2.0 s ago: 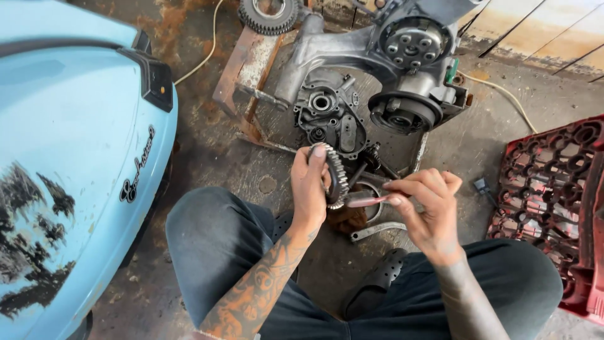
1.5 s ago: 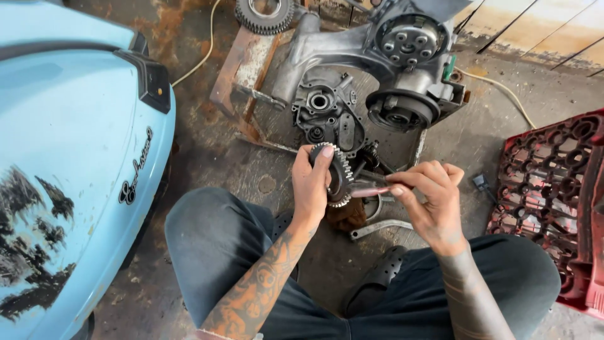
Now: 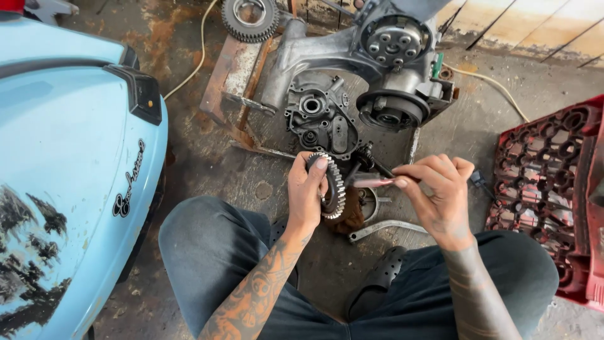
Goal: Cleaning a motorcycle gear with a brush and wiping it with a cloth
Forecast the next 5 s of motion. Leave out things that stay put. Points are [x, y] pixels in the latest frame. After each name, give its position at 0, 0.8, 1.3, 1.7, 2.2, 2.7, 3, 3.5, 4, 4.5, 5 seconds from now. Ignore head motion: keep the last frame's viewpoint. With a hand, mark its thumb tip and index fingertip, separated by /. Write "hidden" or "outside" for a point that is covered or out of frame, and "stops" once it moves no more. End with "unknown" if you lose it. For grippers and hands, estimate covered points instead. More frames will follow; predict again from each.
toothed steel ring gear: [329, 185] [334, 188] [336, 192] [340, 199] [342, 200] [346, 202] [349, 205] [348, 211] [349, 215] [341, 203] [336, 178]
pink toothbrush: [380, 182] [381, 190] [381, 193] [391, 176] [394, 174] [399, 178] [401, 183] [401, 179] [395, 176] [387, 180] [380, 190]
left hand: [323, 158]/[322, 167] [337, 164]/[327, 170] [341, 169]/[330, 171] [348, 179]/[333, 176] [351, 180]/[336, 176] [357, 187]/[342, 180] [355, 184]/[345, 182] [356, 193]/[348, 190] [350, 187]/[348, 192] [334, 168]/[339, 181] [309, 154]/[318, 167]
right hand: [393, 179]/[393, 171] [392, 187]/[392, 176] [393, 187]/[389, 180] [406, 176]/[401, 167] [407, 174]/[402, 166] [409, 178]/[408, 170] [411, 180]/[408, 174] [412, 176]/[405, 174] [407, 175]/[398, 174] [398, 177]/[396, 168] [391, 187]/[391, 177]

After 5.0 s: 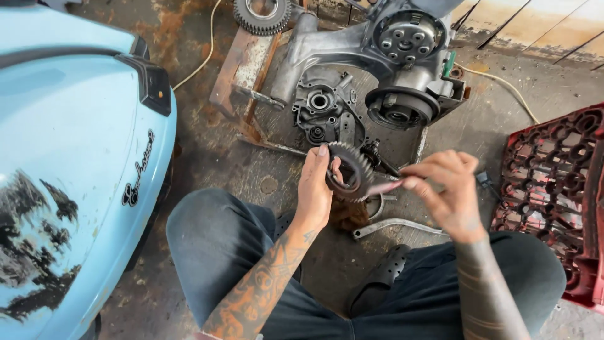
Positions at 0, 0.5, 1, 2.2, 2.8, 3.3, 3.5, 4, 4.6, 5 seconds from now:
toothed steel ring gear: [346, 172] [349, 160] [357, 156] [322, 136] [306, 125] [307, 136] [325, 144] [354, 158] [392, 176] hidden
pink toothbrush: [391, 185] [371, 182] [378, 171] [403, 175] stops
brown cloth: [348, 214] [348, 214] [348, 214] [342, 196] [417, 196] [539, 208] [508, 244] [354, 209] [423, 201] [404, 216]
left hand: [320, 147]/[329, 161] [319, 152]/[329, 154] [335, 154]/[338, 152] [295, 129]/[297, 133] [278, 129]/[283, 124] [278, 140]/[283, 136] [296, 145]/[300, 142] [336, 167]/[341, 166] [383, 195]/[387, 163] [369, 188]/[386, 180]
right hand: [403, 183]/[402, 172] [383, 179]/[392, 169] [394, 169]/[406, 168] [362, 204]/[363, 205] [475, 186]/[472, 168] outside [533, 214]/[525, 194] [360, 178]/[387, 136] [448, 181]/[449, 167] [437, 168]/[474, 138]

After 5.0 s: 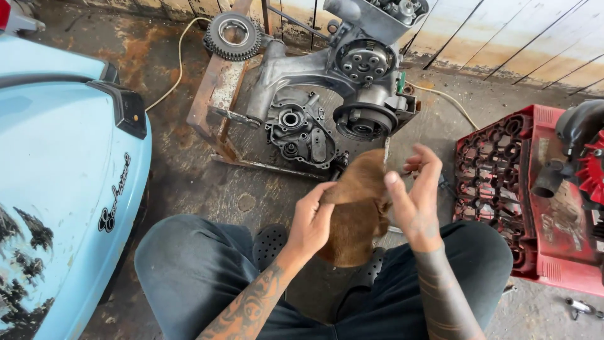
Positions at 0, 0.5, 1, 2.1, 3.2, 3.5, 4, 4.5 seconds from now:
toothed steel ring gear: hidden hidden hidden hidden hidden hidden [348, 203] [371, 210]
brown cloth: [355, 208] [342, 207] [366, 205] [347, 196] [335, 185] [350, 195] [338, 189] [351, 203]
left hand: [333, 195]/[348, 187] [319, 176]/[316, 181] [354, 202]/[353, 173] [341, 184]/[335, 185] [313, 170]/[325, 177] [345, 194]/[351, 184] [333, 178]/[339, 174] [357, 198]/[360, 199]
right hand: [388, 173]/[415, 146] [349, 197]/[350, 200] [357, 190]/[354, 185] [352, 170]/[349, 190] [343, 182]/[336, 171] [344, 181]/[345, 188] [351, 182]/[348, 170] [369, 175]/[370, 195]

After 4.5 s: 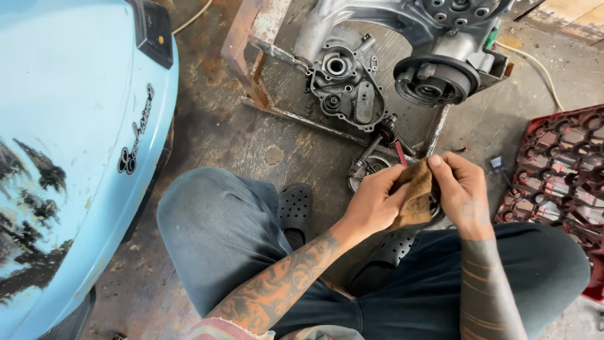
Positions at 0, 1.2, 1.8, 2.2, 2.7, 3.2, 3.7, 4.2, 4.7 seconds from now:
toothed steel ring gear: [429, 200] [382, 177] [416, 186] [421, 185] [427, 183] [403, 166] [420, 163] [393, 150] hidden
brown cloth: [414, 194] [382, 159] [392, 182] [390, 169] [409, 182] [390, 164] [402, 179] [381, 151] [372, 149]
left hand: [417, 185]/[419, 187] [361, 141]/[364, 143] [391, 152]/[404, 158] [378, 151]/[385, 144] [401, 171]/[402, 177] [377, 152]/[386, 155] [399, 155]/[398, 167] [365, 125]/[371, 116] [341, 130]/[359, 125]
right hand: [433, 156]/[429, 180] [403, 161]/[396, 153] [423, 158]/[411, 171] [410, 170]/[403, 170] [446, 147]/[423, 159] [405, 170]/[406, 163] [422, 154]/[421, 176] [417, 158]/[408, 146] [410, 168]/[405, 158]

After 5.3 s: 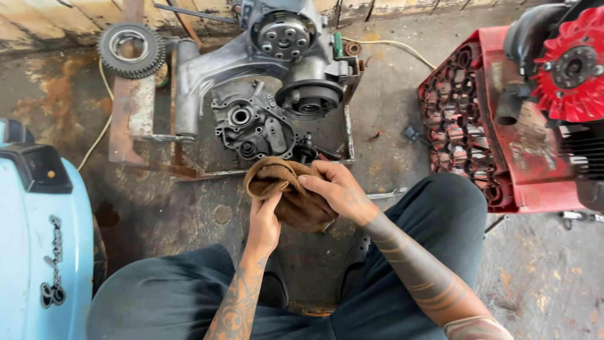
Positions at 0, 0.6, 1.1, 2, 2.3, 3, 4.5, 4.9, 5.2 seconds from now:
toothed steel ring gear: hidden hidden hidden hidden hidden [327, 186] [290, 200] [266, 191] [264, 187]
brown cloth: [291, 194] [271, 184] [287, 184] [296, 188] [276, 195] [304, 162] [307, 185] [338, 180] [303, 186]
left hand: [278, 192]/[278, 175] [246, 174]/[262, 183] [272, 177]/[276, 168] [291, 185]/[290, 177] [261, 178]/[271, 179] [276, 178]/[281, 168] [277, 188]/[287, 193] [235, 184]/[254, 188] [235, 186]/[256, 185]
right hand: [301, 182]/[319, 192] [294, 189]/[299, 185] [304, 171]/[304, 181] [310, 166]/[311, 175] [300, 185]/[298, 188] [344, 151]/[342, 152] [317, 174]/[328, 186] [369, 146]/[351, 158] [283, 210]/[282, 193]

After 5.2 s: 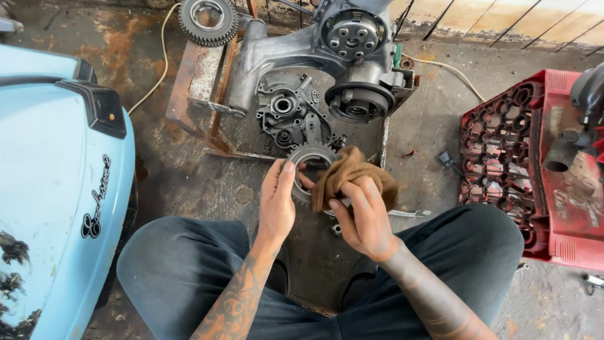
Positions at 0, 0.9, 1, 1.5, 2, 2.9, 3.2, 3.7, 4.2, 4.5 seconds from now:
toothed steel ring gear: [313, 173] [343, 193] [345, 194] [328, 207] [339, 192] [320, 205] [321, 212] [295, 193] [271, 179] [294, 189]
brown cloth: [356, 178] [366, 209] [370, 197] [349, 209] [361, 195] [338, 207] [334, 207] [325, 220] [332, 200] [325, 200]
left hand: [288, 165]/[305, 169] [323, 187]/[331, 191] [322, 189]/[329, 191] [319, 199]/[320, 204] [323, 189]/[328, 177] [311, 195]/[323, 200] [317, 199]/[328, 204] [263, 177]/[280, 180] [227, 171]/[243, 177] [258, 178]/[267, 188]
right hand: [329, 197]/[336, 180] [361, 166]/[363, 193] [363, 169]/[364, 196] [352, 202]/[343, 207] [367, 177]/[355, 194] [342, 201]/[328, 195] [334, 196]/[328, 198] [320, 198]/[318, 210] [353, 200]/[335, 200] [311, 227]/[317, 203]

